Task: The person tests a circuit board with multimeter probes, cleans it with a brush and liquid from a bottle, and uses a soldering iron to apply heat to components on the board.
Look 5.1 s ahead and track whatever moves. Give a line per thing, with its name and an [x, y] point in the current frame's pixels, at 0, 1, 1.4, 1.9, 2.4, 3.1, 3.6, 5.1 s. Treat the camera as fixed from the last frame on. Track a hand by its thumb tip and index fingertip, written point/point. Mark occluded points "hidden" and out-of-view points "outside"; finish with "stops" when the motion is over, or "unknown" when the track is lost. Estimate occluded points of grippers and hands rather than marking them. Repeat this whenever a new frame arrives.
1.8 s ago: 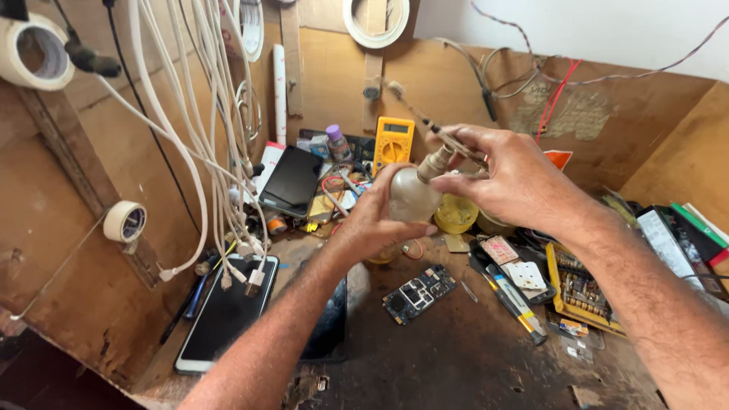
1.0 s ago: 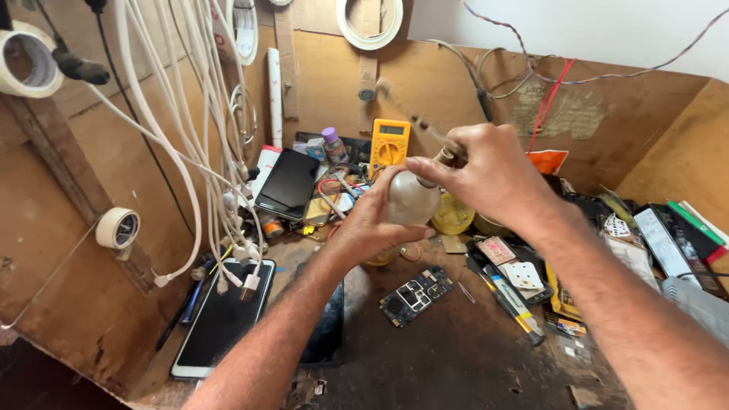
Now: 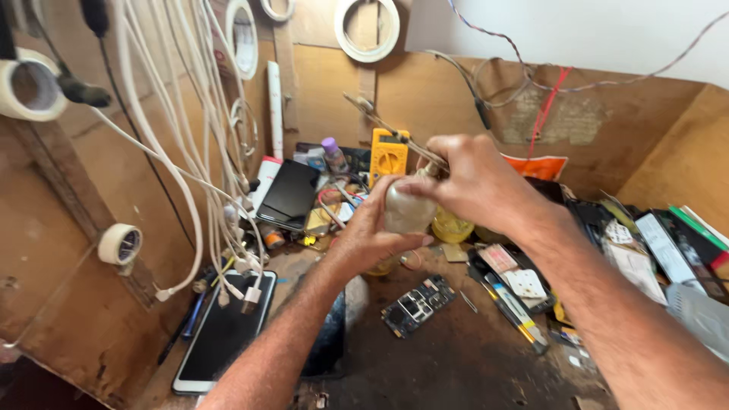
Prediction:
clear plastic bottle with nozzle cap: [407, 212] [449, 127] [494, 137] [487, 155] [494, 155] [486, 159] stops
small cleaning brush: [406, 141] [556, 230] [524, 251] [513, 247] [510, 247] [509, 243] [502, 230] [453, 299]
blue phone circuit board: [417, 305] [417, 305] [417, 305] [417, 305] [417, 305] [417, 305] [417, 305] [426, 284]
left hand: [428, 245]/[415, 181] [479, 140]/[435, 101] [520, 139]/[479, 120] [513, 159]/[469, 136] [512, 170]/[468, 138] [508, 166]/[461, 151] [460, 199]/[441, 181] [423, 302]/[385, 242]
right hand: [401, 191]/[424, 179] [533, 237]/[529, 235] [507, 245]/[516, 239] [501, 242]/[509, 237] [497, 244]/[504, 243] [497, 243]/[504, 240] [508, 243]/[497, 241] [465, 314]/[452, 291]

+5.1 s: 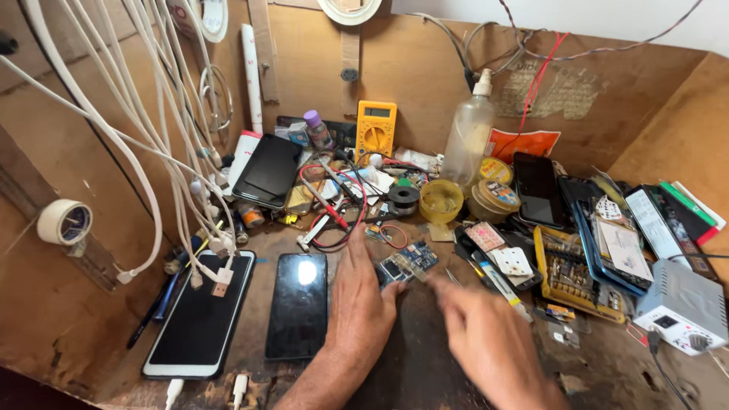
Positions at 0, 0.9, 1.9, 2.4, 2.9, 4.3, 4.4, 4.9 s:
small cleaning brush: [431, 281] [416, 279] [426, 279] [429, 289] [431, 289] [417, 278] [408, 274] [412, 280]
left hand: [400, 285]/[360, 222] [401, 290]/[357, 227] [392, 286]/[363, 231] [394, 286]/[365, 234] stops
right hand: [443, 297]/[430, 273] [435, 295]/[422, 273] [443, 309]/[429, 283] [447, 309]/[435, 286] [450, 312]/[438, 288] [436, 295]/[422, 273] [426, 287]/[415, 269] [431, 301]/[421, 285]

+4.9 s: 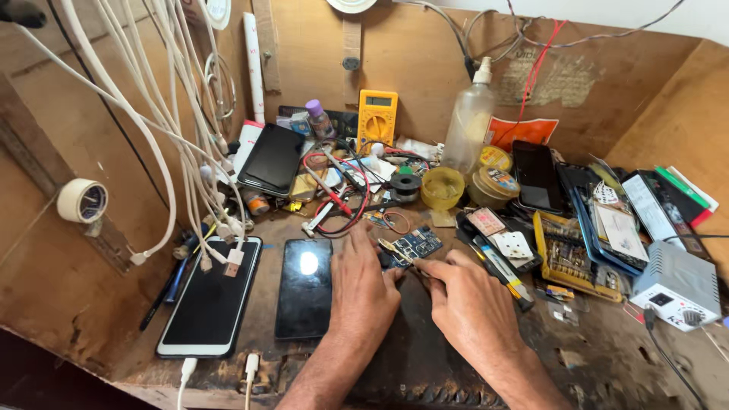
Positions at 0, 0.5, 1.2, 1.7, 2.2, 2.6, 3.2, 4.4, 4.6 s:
small cleaning brush: [412, 263] [424, 276] [447, 264] [445, 249] [438, 251] [458, 248] [449, 257] [449, 245] [445, 248]
left hand: [395, 271]/[367, 222] [392, 272]/[366, 224] [392, 273]/[368, 225] [390, 276]/[368, 219] [394, 273]/[376, 225] [392, 273]/[377, 228] stops
right hand: [431, 283]/[421, 268] [442, 284]/[438, 268] [455, 280]/[452, 263] [459, 274]/[452, 256] [452, 267]/[448, 250] [464, 270]/[463, 257] [462, 273]/[460, 255] [457, 267]/[457, 250] [457, 267]/[457, 252]

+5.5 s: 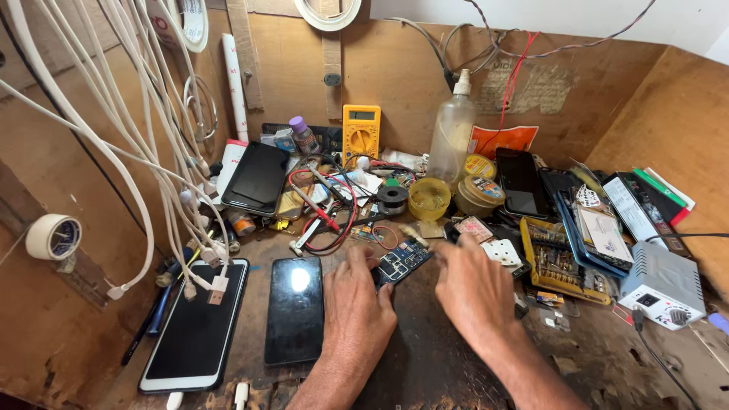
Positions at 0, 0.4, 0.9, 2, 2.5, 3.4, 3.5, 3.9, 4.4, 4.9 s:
small cleaning brush: [435, 246] [427, 261] [435, 278] [438, 271] [421, 282] [438, 301] [449, 279] [424, 294] [429, 287] [440, 281]
left hand: [385, 291]/[369, 254] [385, 288]/[369, 253] [386, 288]/[371, 253] [385, 289]/[366, 250] [384, 289]/[365, 249] [383, 286]/[355, 247] [383, 288]/[356, 250] [383, 287]/[359, 246] [382, 288]/[361, 251] [383, 289]/[365, 255]
right hand: [449, 269]/[441, 254] [438, 282]/[431, 263] [454, 296]/[449, 280] [444, 296]/[440, 279] [437, 300]/[428, 280] [442, 302]/[439, 282] [452, 296]/[450, 275] [446, 310]/[436, 286] [453, 304]/[447, 283] [452, 297]/[449, 278]

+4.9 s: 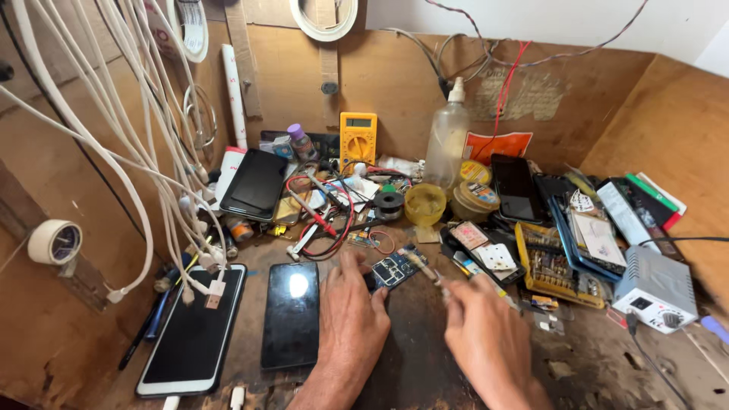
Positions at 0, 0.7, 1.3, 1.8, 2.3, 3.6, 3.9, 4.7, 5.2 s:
small cleaning brush: [439, 282] [445, 268] [458, 263] [449, 273] [435, 271] [459, 267] [432, 262] [414, 268] [419, 263]
blue phone circuit board: [394, 268] [400, 265] [399, 261] [404, 264] [400, 262] [409, 265] stops
left hand: [382, 290]/[364, 256] [387, 292]/[368, 252] [384, 281]/[371, 256] [390, 285]/[374, 263] [389, 289]/[375, 263] [394, 289]/[385, 256] stops
right hand: [450, 298]/[447, 279] [458, 292]/[451, 269] [467, 285]/[469, 260] [452, 293]/[448, 263] [443, 289]/[434, 260] [466, 287]/[470, 272] [443, 291]/[426, 255] [441, 288]/[420, 252] [443, 298]/[423, 263]

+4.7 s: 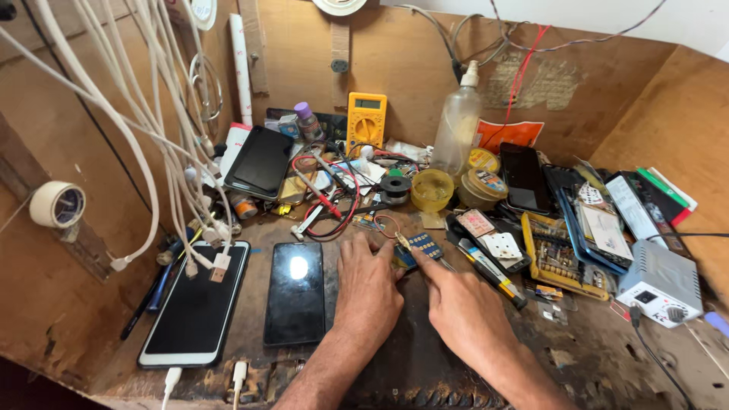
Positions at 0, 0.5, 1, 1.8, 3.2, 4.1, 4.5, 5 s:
small cleaning brush: [418, 255] [424, 250] [428, 260] [420, 252] [419, 244] [448, 262] [423, 270] [423, 257]
right hand: [445, 276]/[425, 239] [447, 286]/[428, 250] [447, 293]/[427, 252] [444, 290]/[426, 251] [436, 283]/[423, 250] [458, 284]/[445, 246] [443, 288]/[425, 244] [446, 285]/[426, 241]

